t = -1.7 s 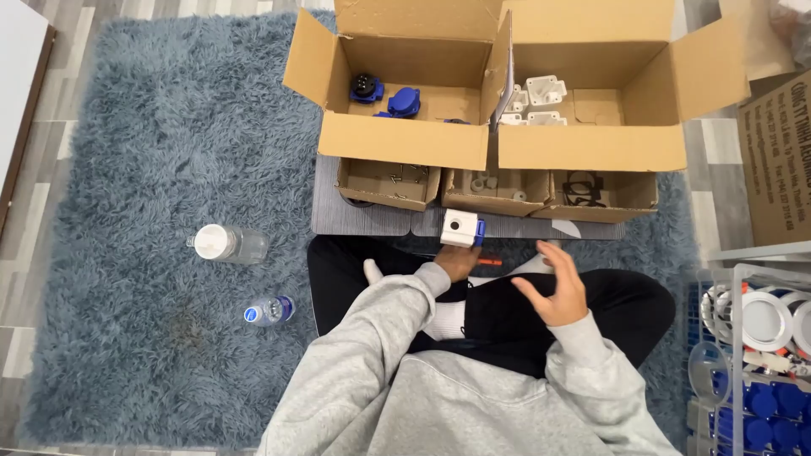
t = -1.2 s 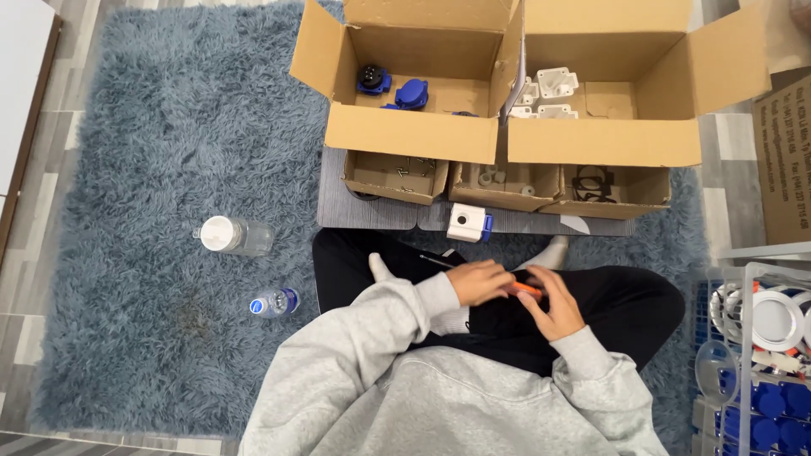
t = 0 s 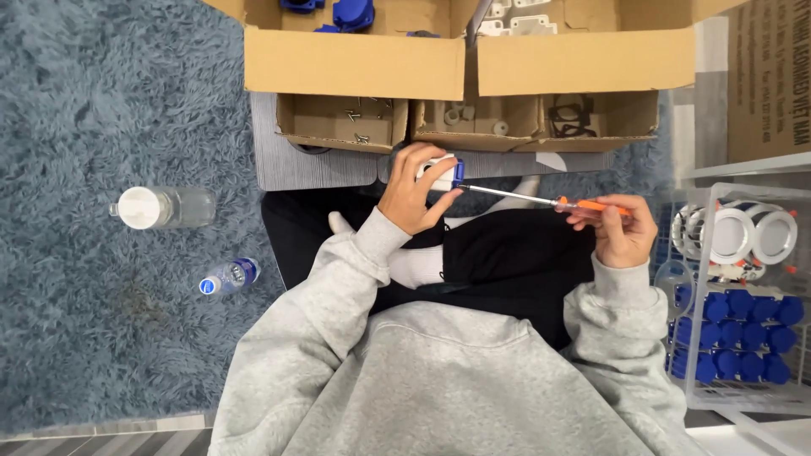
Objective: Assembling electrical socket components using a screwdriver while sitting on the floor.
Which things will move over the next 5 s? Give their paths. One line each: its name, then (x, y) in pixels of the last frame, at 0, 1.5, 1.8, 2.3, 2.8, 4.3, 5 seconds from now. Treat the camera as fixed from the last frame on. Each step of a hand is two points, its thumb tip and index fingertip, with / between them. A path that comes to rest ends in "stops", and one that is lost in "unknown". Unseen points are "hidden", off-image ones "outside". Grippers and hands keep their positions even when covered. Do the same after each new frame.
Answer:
right hand: (615, 210)/(605, 201) (600, 201)/(589, 192) (596, 208)/(590, 196) (596, 210)/(594, 196) (587, 210)/(580, 195) (582, 212)/(586, 199) (581, 205)/(579, 191)

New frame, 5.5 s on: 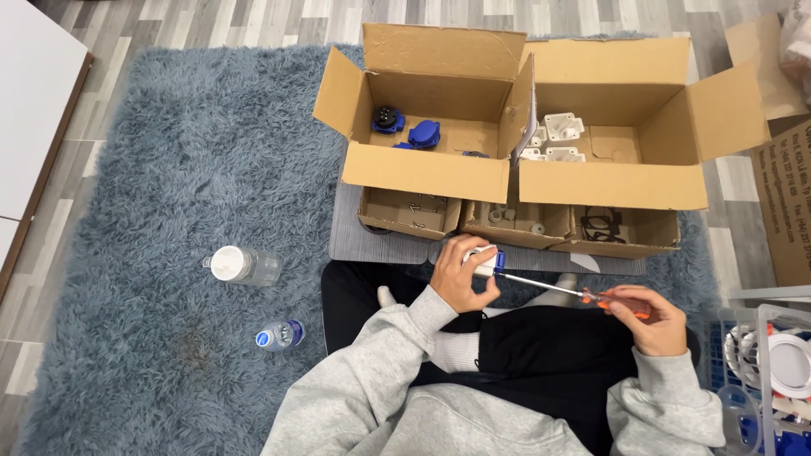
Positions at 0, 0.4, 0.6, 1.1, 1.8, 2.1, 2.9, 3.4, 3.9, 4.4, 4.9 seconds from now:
left hand: (491, 277)/(494, 247) (491, 276)/(493, 247) (491, 275)/(493, 247) (493, 274)/(495, 247) (494, 275)/(495, 248) (494, 275)/(495, 249) (493, 274)/(494, 247) (493, 274)/(494, 248) (495, 271)/(493, 245) (496, 267)/(502, 258) (437, 214)/(433, 210)
right hand: (612, 311)/(619, 296) (618, 296)/(612, 294) (616, 305)/(618, 293) (619, 298)/(616, 293) (619, 306)/(622, 291) (621, 290)/(611, 293) (622, 298)/(619, 289) (619, 295)/(613, 290) (614, 309)/(618, 290) (619, 309)/(623, 293) (627, 310)/(631, 296)

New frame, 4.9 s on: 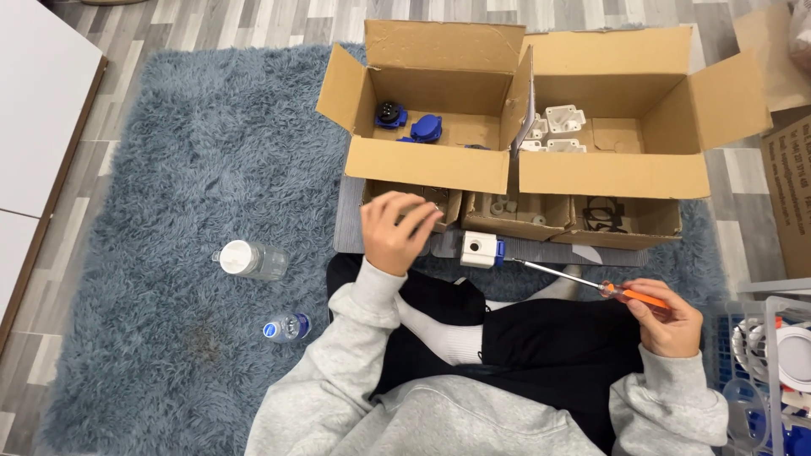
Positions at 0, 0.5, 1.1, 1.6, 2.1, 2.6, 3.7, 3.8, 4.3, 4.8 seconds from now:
orange-handled screwdriver: (593, 284) (597, 282) (600, 286) (585, 289) (585, 280) (577, 282) stops
left hand: (436, 210)/(432, 206) (501, 274)/(498, 239) (483, 267)/(497, 242) (488, 271)/(494, 246) (504, 267)/(501, 243) (497, 262)/(500, 249) stops
right hand: (630, 306)/(634, 292) (630, 316)/(636, 299) (653, 302)/(657, 294) (635, 299)/(641, 292) (633, 288)/(634, 280) (621, 288)/(616, 287) (618, 294)/(611, 278) (618, 280)/(601, 286) (617, 294)/(604, 282) (611, 305)/(617, 285)

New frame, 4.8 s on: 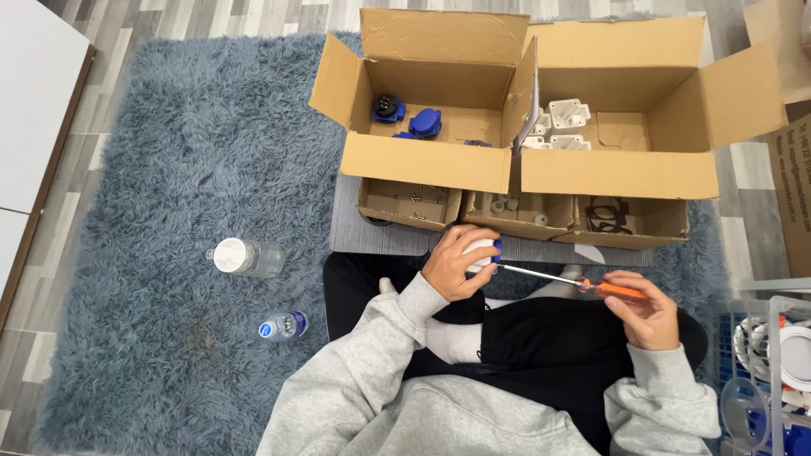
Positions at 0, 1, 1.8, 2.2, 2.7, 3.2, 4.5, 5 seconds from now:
orange-handled screwdriver: (574, 281) (574, 281) (570, 285) (573, 284) (575, 280) (582, 280) (593, 272) (592, 275)
left hand: (492, 266)/(497, 253) (492, 265)/(496, 253) (491, 265)/(496, 252) (488, 270)/(495, 252) (490, 267)/(494, 252) (497, 261)/(503, 253) (490, 272)/(490, 234) (487, 263)/(498, 243)
right hand: (609, 305)/(615, 285) (609, 300)/(616, 286) (614, 287)/(607, 285) (608, 303)/(610, 280) (609, 301)/(617, 283) (626, 298)/(630, 290) (639, 290)/(645, 279) (641, 290)/(647, 281)

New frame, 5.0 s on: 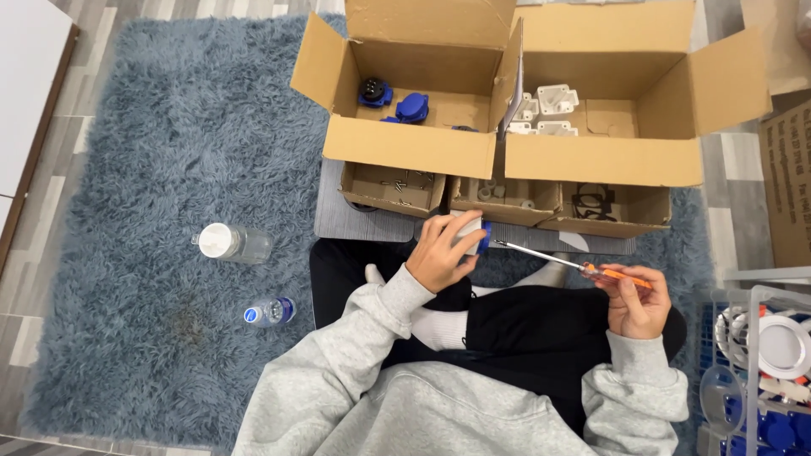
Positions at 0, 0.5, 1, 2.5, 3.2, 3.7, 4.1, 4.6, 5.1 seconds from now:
orange-handled screwdriver: (578, 266) (568, 270) (566, 270) (559, 266) (556, 263) (558, 266) (558, 264) (561, 266) (566, 269)
right hand: (625, 281)/(632, 272) (615, 283)/(626, 276) (612, 279)/(623, 272) (593, 279)/(602, 262) (590, 278)/(604, 258) (595, 269)/(600, 258) (591, 281)/(596, 263) (598, 281)/(607, 269) (613, 271)/(608, 271)

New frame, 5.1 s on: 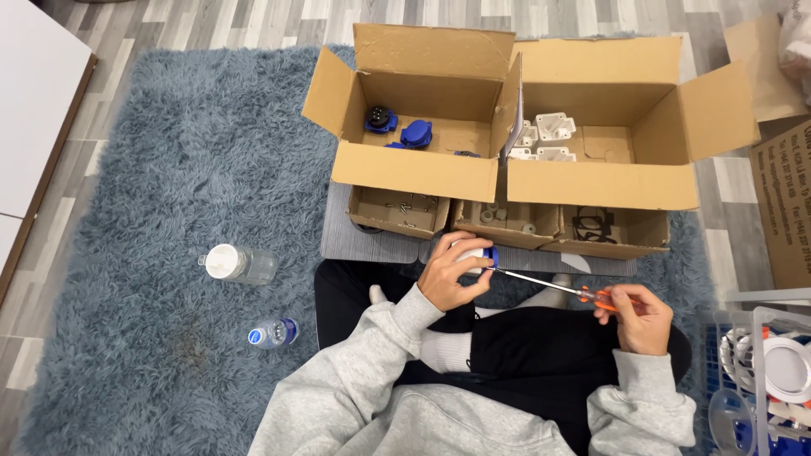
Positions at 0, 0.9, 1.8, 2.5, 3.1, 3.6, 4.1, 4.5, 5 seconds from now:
left hand: (487, 272)/(489, 264) (412, 215)/(411, 197) (481, 273)/(479, 235) (486, 274)/(488, 262) (488, 268)/(496, 253) (488, 273)/(497, 260) stops
right hand: (616, 293)/(610, 292) (624, 293)/(616, 294) (630, 296)/(630, 287) (622, 299)/(628, 293) (625, 288)/(630, 283) (613, 301)/(618, 288) (610, 293)/(607, 287) (607, 307)/(614, 288) (607, 299)/(612, 287)

